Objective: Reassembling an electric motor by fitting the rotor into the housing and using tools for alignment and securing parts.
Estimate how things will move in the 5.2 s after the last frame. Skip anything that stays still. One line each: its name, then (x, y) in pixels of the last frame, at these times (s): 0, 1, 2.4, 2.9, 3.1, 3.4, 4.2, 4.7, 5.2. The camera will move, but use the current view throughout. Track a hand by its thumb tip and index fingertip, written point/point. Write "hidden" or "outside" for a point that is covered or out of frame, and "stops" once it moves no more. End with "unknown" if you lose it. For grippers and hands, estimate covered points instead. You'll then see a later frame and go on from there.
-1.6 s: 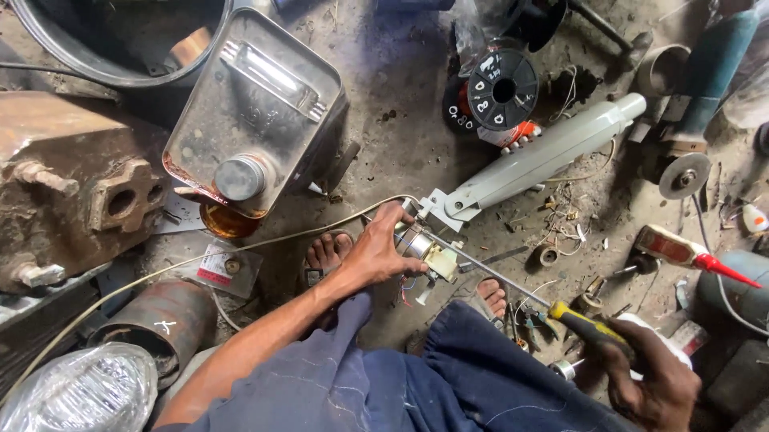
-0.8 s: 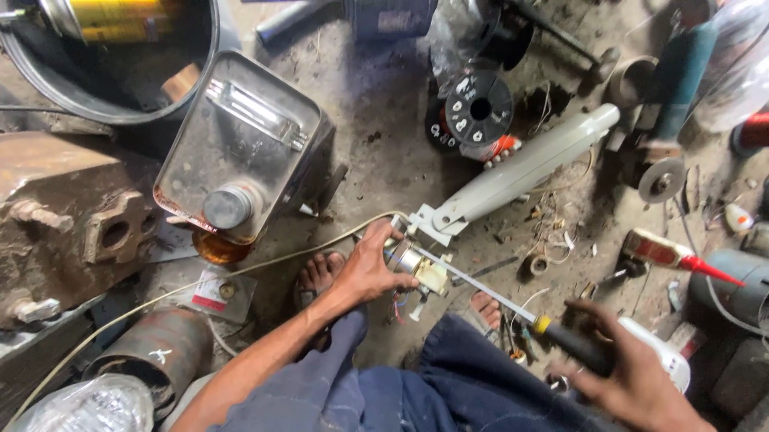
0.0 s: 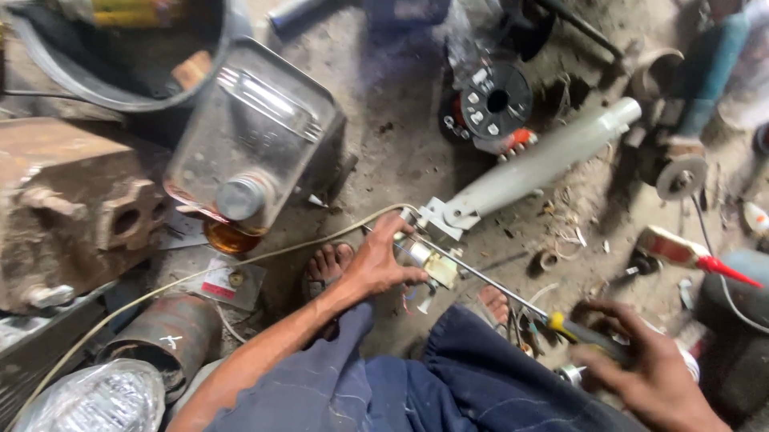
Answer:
fan motor with grey stand column: (423, 256) (419, 257) (420, 253) (412, 239) (414, 239) (413, 236) (402, 241) (396, 230) (409, 231)
long screwdriver with yellow and black handle: (547, 318) (535, 316) (539, 311) (554, 322) (555, 324) (530, 301) (511, 292) stops
left hand: (423, 280)/(409, 239) (408, 281)/(406, 229) (413, 273)/(408, 225) (373, 220)/(369, 204) (360, 211)/(355, 219) (360, 204)/(353, 216) (356, 227)/(358, 221) (353, 217)/(347, 217) (363, 218)/(362, 213)
right hand: (575, 362)/(583, 309) (579, 355)/(546, 331) (564, 339)/(559, 313) (578, 358)/(582, 329) (571, 356)/(572, 336) (535, 333)/(549, 312) outside unknown

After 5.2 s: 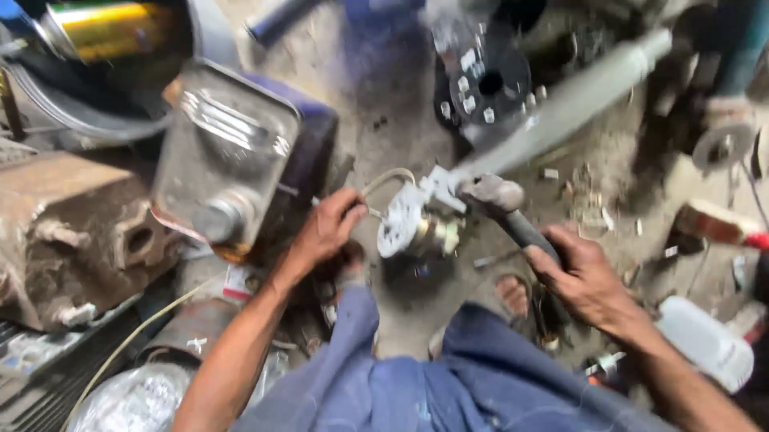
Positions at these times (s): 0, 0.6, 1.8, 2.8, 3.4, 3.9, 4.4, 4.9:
fan motor with grey stand column: (415, 226) (405, 244) (404, 241) (404, 240) (392, 237) (402, 239) stops
hammer with black handle: (519, 226) (483, 252) (457, 318) (408, 136) (432, 127) stops
left hand: (366, 217)/(365, 212) (356, 210)/(350, 225) (357, 225)/(359, 219) (358, 211)/(352, 222) (347, 200)/(330, 227) (357, 200)/(340, 227) (362, 208)/(354, 222) (363, 213)/(356, 219)
right hand: (530, 254)/(530, 262) (488, 270)/(496, 289) (478, 324)/(483, 305) (429, 176)/(429, 140) (398, 281)/(415, 231) (407, 271)/(428, 222) stops

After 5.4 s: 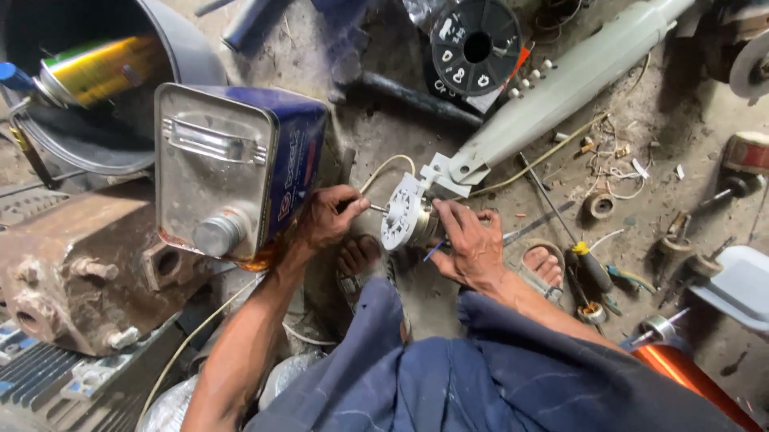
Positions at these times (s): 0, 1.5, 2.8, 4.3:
fan motor with grey stand column: (415, 218) (421, 224) (430, 233) (432, 229)
long screwdriver with yellow and black handle: (576, 242) (581, 245) (552, 289) (546, 293)
left hand: (367, 206)/(364, 207) (365, 197)/(351, 223) (416, 206)/(419, 198) (423, 207)/(420, 198)
right hand: (429, 248)/(436, 203) (581, 271)/(602, 262) (566, 319)/(571, 291) (572, 307)/(559, 323)

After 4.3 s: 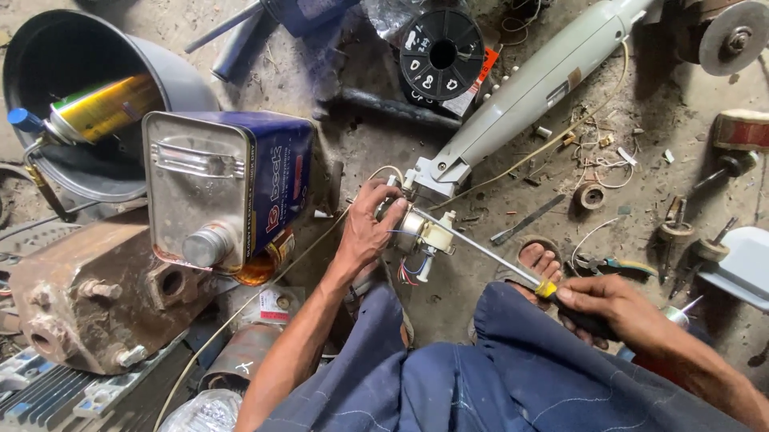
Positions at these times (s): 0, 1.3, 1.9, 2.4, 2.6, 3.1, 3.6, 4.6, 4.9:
fan motor with grey stand column: (416, 228) (418, 226) (417, 228) (412, 224) (411, 224) (407, 225) (420, 240) (428, 232) (429, 237)
long screwdriver with yellow and black handle: (537, 284) (536, 287) (553, 276) (550, 275) (534, 282) (505, 276) (551, 278) (548, 252) (564, 259)
left hand: (405, 206)/(403, 199) (405, 203)/(404, 198) (401, 203)/(396, 202) (402, 200)/(396, 196) (401, 194)/(394, 197) (396, 198)/(384, 205) (395, 221)/(404, 214) (419, 223)/(417, 218) (414, 218)/(414, 215)
right hand: (564, 296)/(553, 314) (563, 306)/(548, 307) (553, 283)/(563, 306) (559, 305)/(553, 271) (566, 294)/(535, 272) (552, 306)/(527, 267) (557, 291)/(587, 275) (513, 250)/(521, 246) (497, 249)/(512, 242)

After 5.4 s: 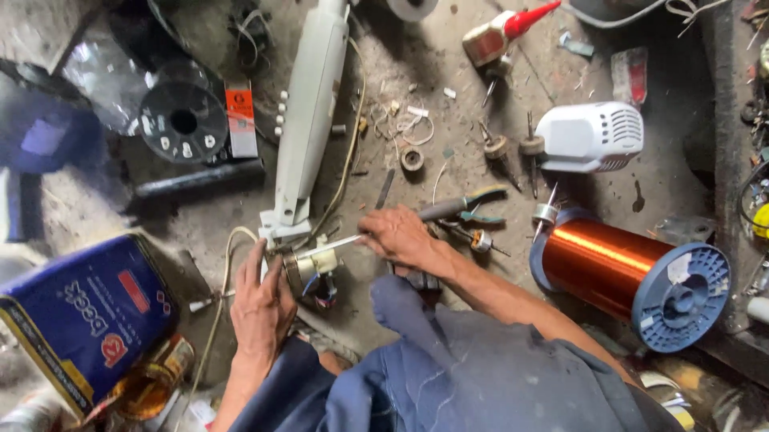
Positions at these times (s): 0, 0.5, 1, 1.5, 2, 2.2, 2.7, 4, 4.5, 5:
fan motor with grey stand column: (305, 264) (303, 258) (309, 267) (303, 272) (294, 263) (296, 264) (296, 268) (277, 295) outside (117, 201)
long screwdriver with yellow and black handle: (390, 228) (368, 222) (378, 202) outside (176, 40) stops
left hand: (280, 271)/(282, 257) (278, 270)/(281, 252) (284, 272)/(285, 264) (280, 270)/(281, 269) (277, 268)/(279, 267) (274, 267)/(279, 263) (278, 270)/(283, 265) (265, 347)/(238, 278) outside (101, 241)/(44, 221)
right hand: (359, 238)/(369, 231) (343, 233)/(357, 227) (370, 212)/(352, 211) (279, 69)/(245, 46) (321, 264)/(305, 248) (309, 274)/(298, 250) (307, 268)/(296, 251) (289, 171)/(249, 157) (190, 276)/(138, 197) (207, 322)/(225, 268)

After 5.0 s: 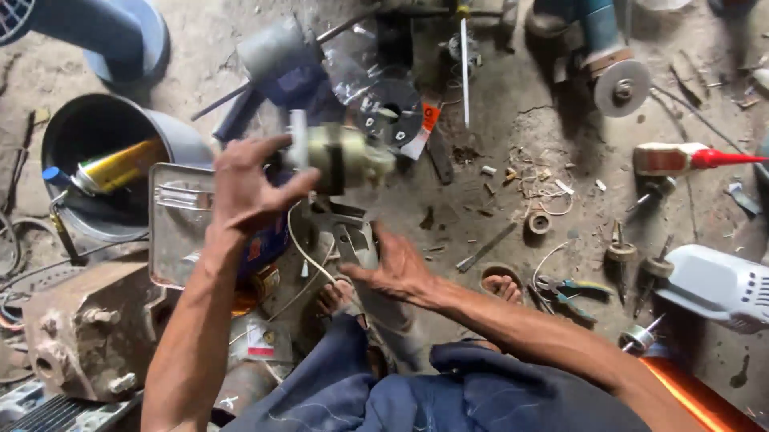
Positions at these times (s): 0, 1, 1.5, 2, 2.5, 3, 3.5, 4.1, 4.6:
fan motor with grey stand column: (336, 158) (415, 244) (388, 223) (387, 228) (378, 228) (375, 237) (374, 235) stops
long screwdriver with yellow and black handle: (464, 30) (454, 6) (469, 7) (558, 161) (530, 212) (470, 243) (471, 249) (466, 270) (454, 291)
left hand: (321, 181)/(289, 150) (382, 264)/(383, 223) (366, 244)/(357, 221) (367, 246)/(351, 202) (387, 239)/(368, 215) (370, 247)/(347, 198) stops
right hand: (341, 274)/(365, 241) (454, 87)/(450, 92) (488, 103)/(481, 103) (583, 147)/(574, 148) (579, 214)/(626, 168) (543, 255)/(578, 228) (540, 263)/(572, 239) (536, 301)/(547, 270) (523, 333)/(524, 292)

